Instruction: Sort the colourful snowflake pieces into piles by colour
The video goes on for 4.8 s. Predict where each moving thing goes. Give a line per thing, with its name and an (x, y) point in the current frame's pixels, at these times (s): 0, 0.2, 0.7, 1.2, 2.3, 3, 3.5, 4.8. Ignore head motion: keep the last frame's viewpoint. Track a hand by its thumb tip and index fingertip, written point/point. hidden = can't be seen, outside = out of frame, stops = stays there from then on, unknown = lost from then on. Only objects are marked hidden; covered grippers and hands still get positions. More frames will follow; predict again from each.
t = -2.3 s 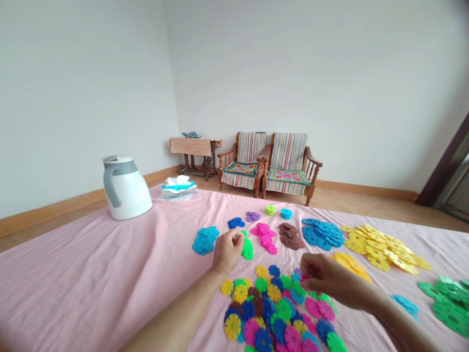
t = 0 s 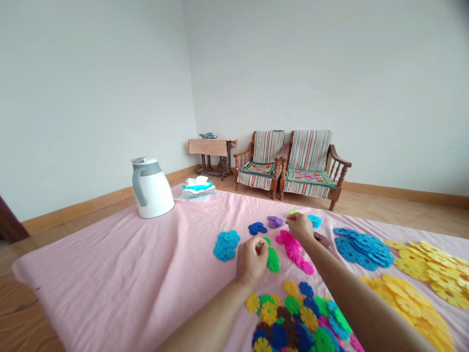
dark blue snowflake piece: (306, 288) (306, 288) (306, 288) (306, 288) (296, 275) (255, 222) hidden hidden
left hand: (265, 247)/(269, 250) (266, 246)/(270, 251) (264, 242)/(265, 247) (278, 254)/(282, 257) (296, 273)/(293, 272) (253, 220)/(254, 217) (310, 280)/(310, 279) (277, 239)/(277, 235)
right hand: (285, 218)/(287, 215) (301, 234)/(299, 235) (330, 307)/(319, 299) (316, 282)/(314, 283) (327, 268)/(328, 278) stops

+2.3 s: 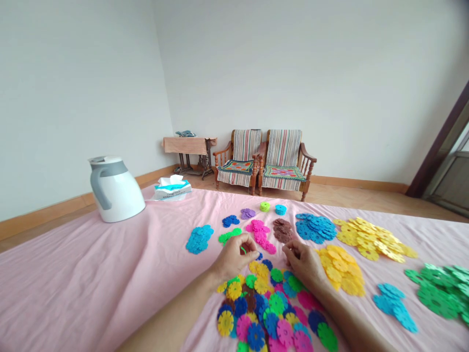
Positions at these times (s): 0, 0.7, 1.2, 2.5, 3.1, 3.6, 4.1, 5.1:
dark blue snowflake piece: (259, 257) (228, 217) hidden hidden hidden hidden hidden hidden
dark blue snowflake piece: (267, 264) (267, 264) (267, 264) hidden (237, 218) hidden hidden hidden
left hand: (258, 254)/(255, 254) (225, 214)/(227, 212) (270, 259)/(271, 258) (245, 229)/(245, 226) (234, 222)/(236, 219) (251, 275)/(261, 272) (240, 246)/(245, 249) (238, 244)/(242, 248)
right hand: (285, 247)/(285, 256) (284, 249)/(285, 258) (284, 249)/(284, 258) (284, 249)/(285, 258) (285, 250)/(285, 258) (285, 250)/(284, 258) (277, 260)/(276, 266) (264, 284)/(262, 283)

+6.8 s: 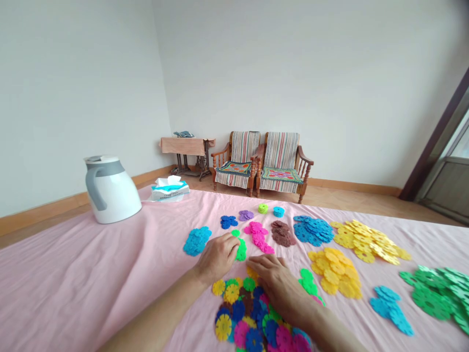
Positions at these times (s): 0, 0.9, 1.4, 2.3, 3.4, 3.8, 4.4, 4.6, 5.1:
yellow snowflake piece: (270, 276) (287, 265) (335, 252) hidden hidden hidden hidden hidden hidden
yellow snowflake piece: (251, 272) (251, 272) (251, 272) (251, 272) (251, 272) (275, 265) (307, 256) hidden hidden
right hand: (262, 277)/(244, 267) (292, 260)/(292, 264) (332, 251)/(334, 255) (274, 274)/(274, 276) (269, 278)/(250, 267) unknown

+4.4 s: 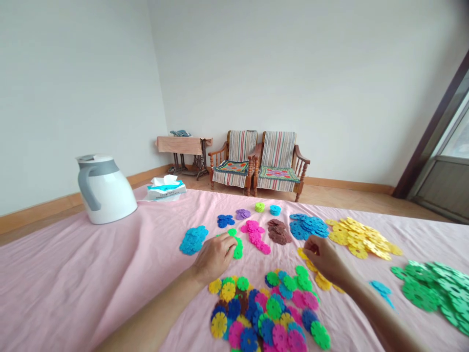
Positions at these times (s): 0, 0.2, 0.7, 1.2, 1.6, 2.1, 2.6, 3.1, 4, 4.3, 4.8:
yellow snowflake piece: hidden hidden hidden hidden (267, 270) (267, 270) (267, 270) (265, 268) (318, 253) hidden hidden
left hand: (233, 246)/(237, 251) (233, 246)/(237, 250) (232, 246)/(237, 250) (233, 246)/(237, 251) (257, 275)/(268, 272) (256, 271)/(263, 275) (225, 240)/(231, 233) (238, 246)/(243, 250) stops
right hand: (306, 252)/(307, 256) (320, 253)/(320, 256) (314, 278)/(304, 272) (292, 285)/(283, 277) (284, 259)/(283, 262) (283, 261)/(281, 263) (282, 260)/(281, 264) (272, 269)/(267, 264) (325, 253)/(325, 257) (314, 252)/(313, 254) (315, 305)/(305, 291)

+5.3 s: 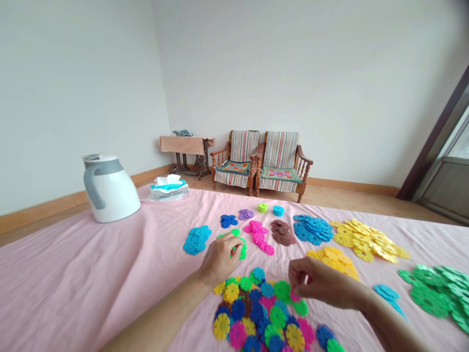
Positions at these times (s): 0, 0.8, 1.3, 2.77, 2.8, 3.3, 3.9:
pink snowflake piece: (296, 294) (265, 234) hidden hidden hidden hidden hidden
pink snowflake piece: hidden (306, 329) (306, 329) (252, 229) (252, 229) hidden hidden
right hand: (301, 294)/(299, 293) (271, 236)/(269, 238) (313, 316)/(301, 305) (257, 228)/(257, 232) (258, 228)/(257, 232) (280, 265)/(282, 271) (280, 315)/(266, 304)

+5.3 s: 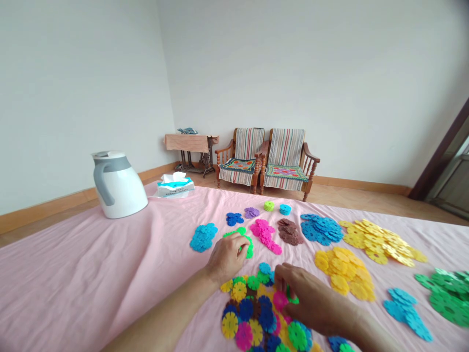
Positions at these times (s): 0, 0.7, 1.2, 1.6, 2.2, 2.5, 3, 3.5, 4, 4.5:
pink snowflake piece: (280, 300) (276, 251) stops
green snowflake piece: hidden (294, 287) (294, 287) (293, 289) (283, 279) stops
light blue snowflake piece: (265, 268) (265, 268) (265, 268) (265, 268) (262, 273) (266, 285) hidden hidden hidden (266, 293)
left hand: (245, 246)/(250, 252) (246, 246)/(251, 251) (254, 256)/(259, 259) (254, 254)/(259, 258) (266, 280)/(271, 275) (275, 305)/(281, 286) (283, 313)/(286, 298) (284, 320)/(285, 302) (285, 319)/(283, 297) (276, 301)/(279, 296)
right hand: (293, 306)/(284, 299) (288, 252)/(287, 256) (290, 265)/(280, 261) (304, 298)/(295, 286) (288, 262)/(285, 265) (286, 264)/(282, 265) stops

